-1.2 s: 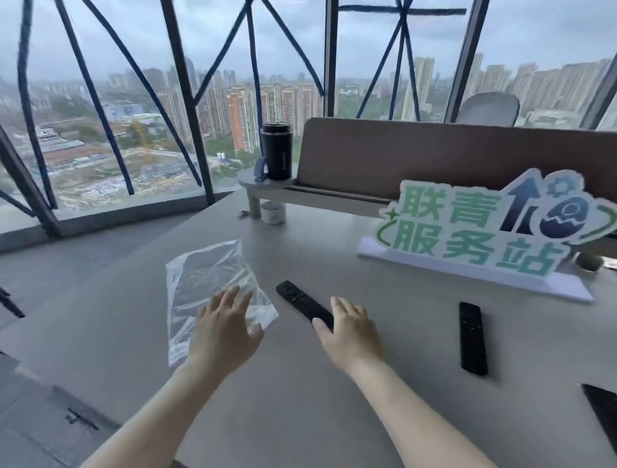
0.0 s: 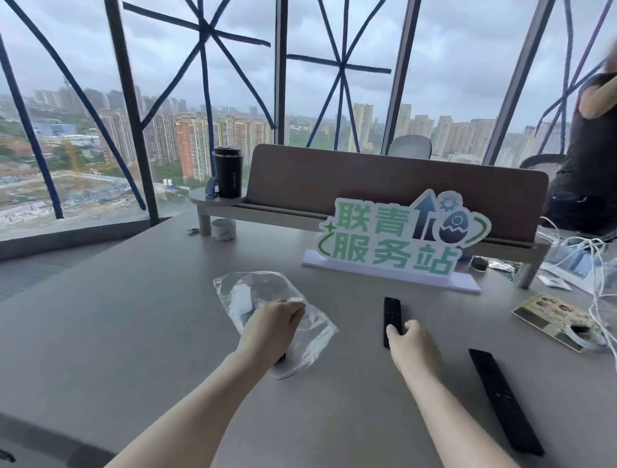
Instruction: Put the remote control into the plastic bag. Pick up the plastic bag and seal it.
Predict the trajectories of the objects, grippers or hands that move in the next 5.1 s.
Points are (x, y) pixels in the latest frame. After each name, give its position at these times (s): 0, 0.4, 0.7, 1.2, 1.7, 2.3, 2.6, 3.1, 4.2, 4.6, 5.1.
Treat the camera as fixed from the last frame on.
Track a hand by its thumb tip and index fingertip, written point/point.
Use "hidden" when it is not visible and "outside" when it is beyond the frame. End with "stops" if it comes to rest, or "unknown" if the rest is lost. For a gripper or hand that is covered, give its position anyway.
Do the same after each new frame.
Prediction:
clear plastic zip bag: (275, 317) (286, 319) (299, 322) (306, 334) (306, 336) (305, 341) (311, 337) (367, 327) (422, 350) (429, 357) (420, 356)
short black remote control: (280, 357) (280, 357) (280, 357) (280, 357) (280, 357) (303, 360) (315, 362) (338, 368) (391, 438) (380, 435) (367, 438)
short black remote control: (392, 321) (401, 329) (381, 364) (335, 344) (335, 344) (359, 359) (375, 368) (407, 387) (465, 403) (469, 432) (456, 431)
long black remote control: (505, 399) (505, 399) (505, 399) (505, 399) (412, 400) (396, 388) (387, 382) (371, 370) (421, 378) (429, 395) (417, 397)
left hand: (300, 308)/(294, 322) (319, 301)/(322, 307) (352, 295)/(351, 301) (342, 317)/(342, 321) (332, 333)/(327, 339) (333, 370)/(338, 350) (276, 351)/(296, 324) (307, 223)/(308, 221) (400, 235)/(398, 240) (407, 235)/(410, 243) (403, 233)/(400, 242)
right hand: (393, 328)/(399, 336) (407, 340)/(410, 351) (407, 370)/(423, 386) (491, 378)/(505, 383) (429, 410)/(442, 433) (362, 347)/(365, 329) (384, 342)/(367, 333) (441, 228)/(423, 217) (413, 240)/(418, 244) (415, 246)/(425, 251) (414, 240)/(421, 249)

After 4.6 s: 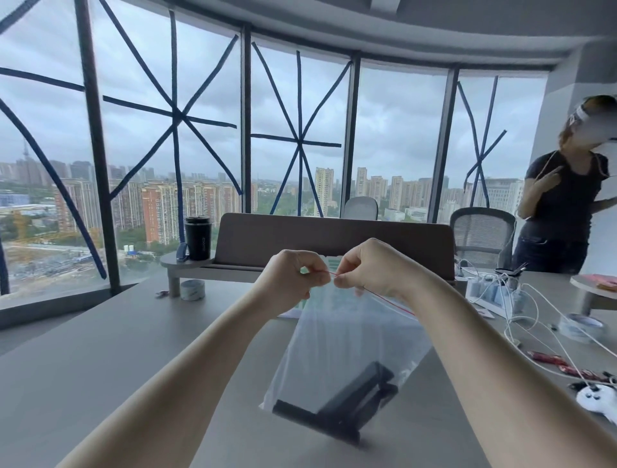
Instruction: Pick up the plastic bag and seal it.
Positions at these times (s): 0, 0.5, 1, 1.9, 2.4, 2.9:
clear plastic zip bag: (342, 357) (338, 358) (330, 357) (277, 343) (232, 331) (193, 296)
short black remote control: (314, 422) (306, 427) (301, 427) (256, 415) (222, 395) hidden
short black remote control: (372, 407) (365, 409) (359, 406) (303, 400) (264, 367) hidden
long black remote control: (353, 394) (346, 397) (339, 396) (289, 386) (248, 353) hidden
left hand: (328, 277)/(327, 281) (325, 275)/(323, 282) (315, 274)/(312, 282) (240, 266)/(242, 270) (194, 260)/(197, 257) (151, 284)/(152, 284)
right hand: (333, 283)/(337, 286) (330, 279)/(336, 285) (323, 273)/(326, 281) (342, 290)/(344, 302) (275, 254)/(290, 264) (214, 288)/(223, 294)

